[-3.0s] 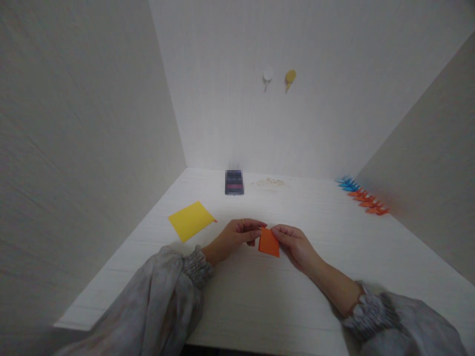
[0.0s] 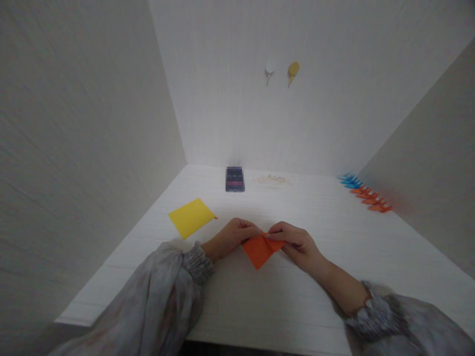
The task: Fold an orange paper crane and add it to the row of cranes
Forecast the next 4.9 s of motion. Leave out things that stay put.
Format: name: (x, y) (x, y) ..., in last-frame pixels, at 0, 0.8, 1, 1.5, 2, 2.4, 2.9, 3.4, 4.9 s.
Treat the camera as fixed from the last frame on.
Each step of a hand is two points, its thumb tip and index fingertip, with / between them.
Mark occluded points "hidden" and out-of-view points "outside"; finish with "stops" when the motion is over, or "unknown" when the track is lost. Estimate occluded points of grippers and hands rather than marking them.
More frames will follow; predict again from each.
left hand: (263, 233)/(263, 241) (264, 232)/(262, 239) (265, 233)/(264, 241) (265, 237)/(264, 240) (266, 235)/(264, 242) (269, 242)/(265, 243) (267, 238)/(264, 240) (266, 235)/(263, 241) (264, 230)/(265, 232)
right hand: (278, 242)/(264, 239) (267, 235)/(269, 241) (267, 235)/(272, 241) (268, 235)/(271, 241) (268, 237)/(271, 242) (267, 239)/(271, 243) (268, 237)/(270, 241) (269, 235)/(271, 241) (272, 231)/(274, 235)

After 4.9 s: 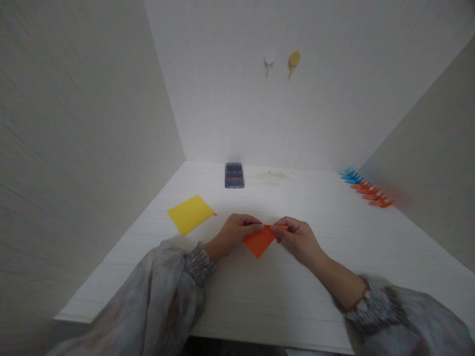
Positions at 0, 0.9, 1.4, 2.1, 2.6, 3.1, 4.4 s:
right hand: (272, 227)/(273, 232) (277, 224)/(272, 225) (279, 223)/(275, 225) (289, 214)/(283, 223) (272, 226)/(271, 231) stops

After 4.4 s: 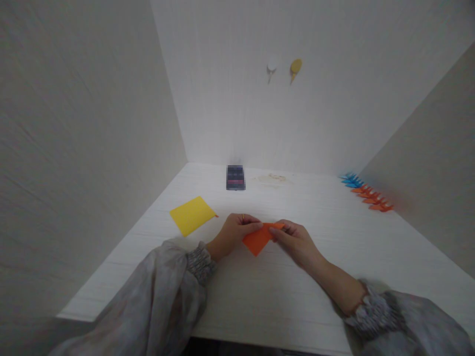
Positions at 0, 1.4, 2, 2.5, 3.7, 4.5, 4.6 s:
orange origami paper: (259, 239) (263, 244) (260, 250) (258, 246) (264, 233) (262, 236) (263, 238)
left hand: (263, 225)/(263, 226) (262, 231)/(260, 233) (263, 236)/(261, 239) (258, 231)/(256, 233) (268, 231)/(266, 230) (266, 230)/(269, 221) (260, 217)/(262, 212)
right hand: (271, 229)/(272, 233) (272, 232)/(275, 237) (271, 235)/(272, 239) (280, 230)/(281, 232) (274, 232)/(273, 236) (279, 237)/(272, 237) (280, 238)/(274, 241)

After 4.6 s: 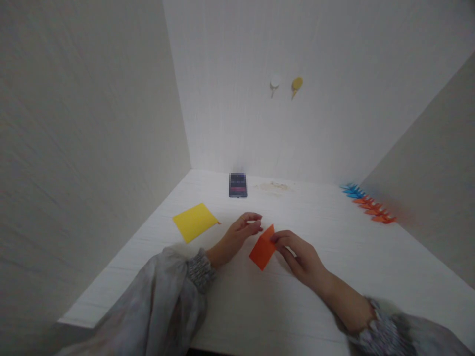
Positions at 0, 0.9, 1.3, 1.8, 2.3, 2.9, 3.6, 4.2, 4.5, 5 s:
orange origami paper: (263, 247) (273, 239) (268, 246) (263, 250) (261, 249) (261, 247) (256, 242) (251, 236) stops
left hand: (261, 226)/(263, 220) (268, 245)/(268, 239) (267, 240)/(268, 241) (266, 236)/(268, 243) (264, 233)/(266, 240) (264, 231)/(266, 237) (259, 227)/(259, 233) (251, 223)/(251, 229) stops
right hand: (281, 248)/(275, 250) (276, 237)/(278, 237) (273, 241)/(272, 241) (275, 245)/(263, 237) (275, 248)/(262, 238) (273, 247)/(261, 238) (272, 249)/(260, 232) (251, 191)/(248, 180) (248, 191)/(244, 183) (253, 187)/(250, 180)

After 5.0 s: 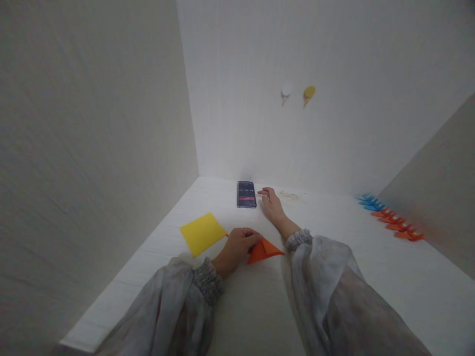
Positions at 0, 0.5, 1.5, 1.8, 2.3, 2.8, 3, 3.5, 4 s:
orange origami paper: (263, 250) (266, 257) (269, 258) (269, 259) (268, 260) (268, 260) (267, 260) (264, 251) (265, 251)
left hand: (263, 237)/(262, 242) (267, 242)/(267, 247) (271, 248)/(272, 247) (271, 247)/(271, 247) (270, 246)/(270, 249) (271, 246)/(270, 249) (270, 247)/(269, 249) (265, 238)/(264, 240) (266, 238)/(265, 240)
right hand: (263, 197)/(260, 190) (274, 244)/(273, 254) (271, 247)/(274, 251) (271, 248)/(274, 252) (271, 248)/(272, 252) (270, 248)/(272, 253) (270, 249)/(272, 253) (274, 248)/(274, 251) (276, 247)/(277, 250)

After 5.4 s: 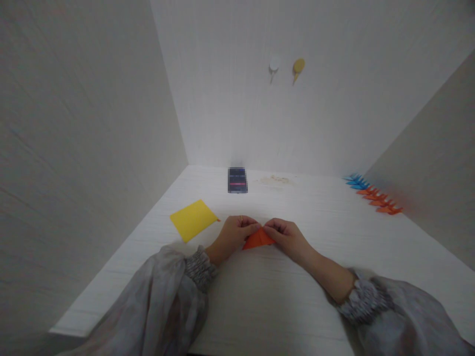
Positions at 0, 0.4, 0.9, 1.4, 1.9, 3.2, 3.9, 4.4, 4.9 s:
orange origami paper: (258, 238) (257, 238) (254, 233) (254, 234) (254, 234) (255, 227) (254, 227) (255, 232) (257, 241)
left hand: (261, 226)/(260, 229) (260, 224)/(257, 228) (255, 220)/(253, 224) (255, 221)/(253, 224) (257, 223)/(255, 225) (259, 229)/(253, 221) (258, 229)/(253, 222) (262, 233)/(257, 226) (262, 228)/(260, 233)

